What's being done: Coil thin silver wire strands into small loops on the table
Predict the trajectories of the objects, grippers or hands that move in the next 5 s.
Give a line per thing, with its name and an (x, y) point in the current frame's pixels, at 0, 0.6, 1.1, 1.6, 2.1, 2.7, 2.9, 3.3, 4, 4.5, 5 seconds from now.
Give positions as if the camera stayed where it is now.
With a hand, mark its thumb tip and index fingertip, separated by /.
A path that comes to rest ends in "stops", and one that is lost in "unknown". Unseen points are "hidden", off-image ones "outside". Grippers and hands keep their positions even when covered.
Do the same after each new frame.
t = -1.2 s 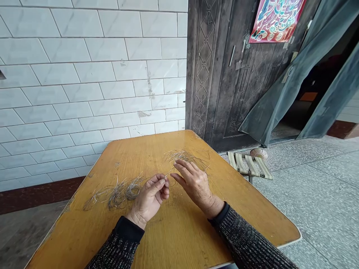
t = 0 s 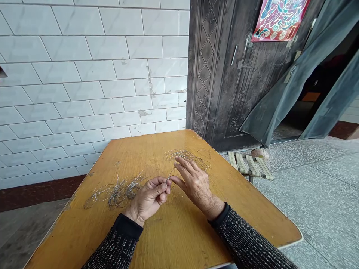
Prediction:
left hand: (167, 187)/(167, 185) (160, 177)/(163, 176) (161, 176)/(163, 175) (161, 177)/(160, 176) (165, 180)/(164, 180) (169, 182)/(168, 183) (170, 183)/(169, 184) (169, 182)/(167, 183) (167, 181)/(166, 181) (165, 179)/(164, 177) (164, 179)/(163, 178)
right hand: (171, 177)/(173, 166) (171, 173)/(172, 180) (172, 171)/(175, 178) (169, 178)/(169, 182) (173, 173)/(169, 174) (177, 168)/(175, 173) (179, 167)/(176, 170) (175, 169)/(173, 169) (170, 179)/(168, 173) (173, 172)/(170, 173) (171, 174)/(173, 180)

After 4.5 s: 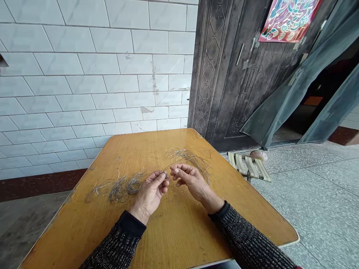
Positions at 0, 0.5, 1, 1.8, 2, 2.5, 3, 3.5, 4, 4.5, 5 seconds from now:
right hand: (175, 170)/(172, 170) (173, 171)/(174, 177) (171, 173)/(173, 181) (172, 172)/(168, 176) (170, 175)/(167, 179) (170, 174)/(169, 182) (172, 172)/(171, 181) (171, 171)/(173, 177) (171, 175)/(173, 177) (177, 169)/(174, 167) (176, 173)/(176, 175)

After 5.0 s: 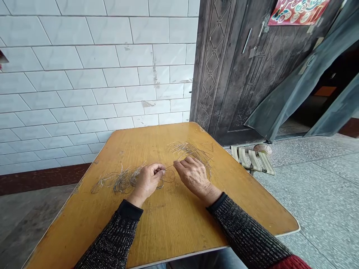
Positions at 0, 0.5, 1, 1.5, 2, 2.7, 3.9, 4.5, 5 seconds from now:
thin silver wire strand: (168, 173) (167, 173) (168, 175) (159, 182) (158, 182) hidden (155, 180) (155, 180) hidden
thin silver wire strand: hidden hidden hidden hidden hidden hidden (208, 163) (210, 158) (185, 173)
left hand: (165, 172)/(168, 171) (162, 171)/(166, 171) (164, 173)/(167, 174) (158, 171)/(160, 171) (155, 177)/(157, 179) (172, 173)/(172, 177) (184, 188)/(185, 193) (181, 179)/(181, 184) (174, 170)/(178, 172)
right hand: (178, 166)/(177, 168) (181, 164)/(182, 170) (171, 168)/(172, 166) (178, 162)/(180, 167) (181, 162)/(183, 167) (207, 141)/(206, 147) (213, 149)/(211, 150) (214, 140)/(213, 140) (177, 168)/(175, 170)

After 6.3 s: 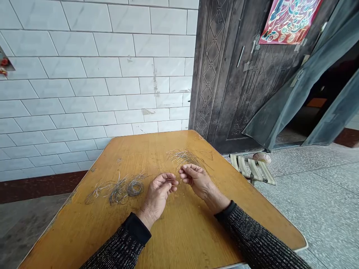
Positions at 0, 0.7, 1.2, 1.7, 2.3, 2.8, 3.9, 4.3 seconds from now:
thin silver wire strand: (177, 178) (167, 170) (168, 171) (166, 168) (173, 173) (175, 176) (174, 175) (173, 179)
left hand: (174, 182)/(173, 178) (170, 176)/(169, 176) (170, 177)/(170, 176) (169, 178)/(168, 170) (169, 181)/(174, 174) (170, 184)/(176, 180) (174, 185)/(176, 192) (175, 184)/(175, 189)
right hand: (183, 166)/(183, 171) (179, 170)/(175, 165) (179, 172)/(174, 167) (180, 174)/(175, 172) (182, 178)/(174, 176) (181, 179)/(176, 179) (179, 180)/(173, 174) (177, 175)/(175, 172)

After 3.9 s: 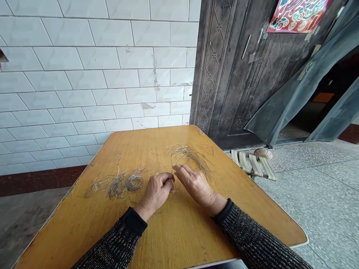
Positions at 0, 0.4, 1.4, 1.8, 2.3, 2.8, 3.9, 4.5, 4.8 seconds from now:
thin silver wire strand: (173, 170) (172, 174) (170, 172) (172, 175) (174, 176) (173, 177) (173, 180) (174, 181) (172, 176)
left hand: (173, 180)/(175, 187) (174, 179)/(174, 184) (172, 179)/(172, 182) (173, 179)/(173, 185) (175, 182)/(174, 190) (176, 182)/(175, 185) (172, 179)/(171, 178) (173, 182)/(172, 181) (170, 179)/(170, 178)
right hand: (178, 175)/(173, 169) (176, 170)/(175, 167) (176, 170)/(177, 171) (175, 174)/(175, 177) (176, 175)/(175, 178) (175, 175)/(175, 180) (178, 170)/(180, 178) (178, 170)/(183, 178) (179, 164)/(176, 175)

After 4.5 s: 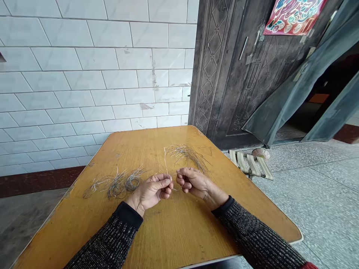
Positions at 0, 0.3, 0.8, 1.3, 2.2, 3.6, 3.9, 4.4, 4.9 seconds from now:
thin silver wire strand: (173, 181) (170, 176) (172, 177) (173, 180) (171, 176) (169, 175) stops
left hand: (172, 182)/(171, 181) (169, 179)/(168, 178) (171, 180)/(169, 180) (172, 182)/(170, 181) (170, 180)/(169, 179) (167, 175)/(166, 176) (166, 174)/(165, 174) stops
right hand: (176, 170)/(181, 178) (177, 165)/(175, 175) (177, 174)/(176, 175) (179, 174)/(179, 176) (177, 172)/(177, 176) (175, 176)/(176, 173) stops

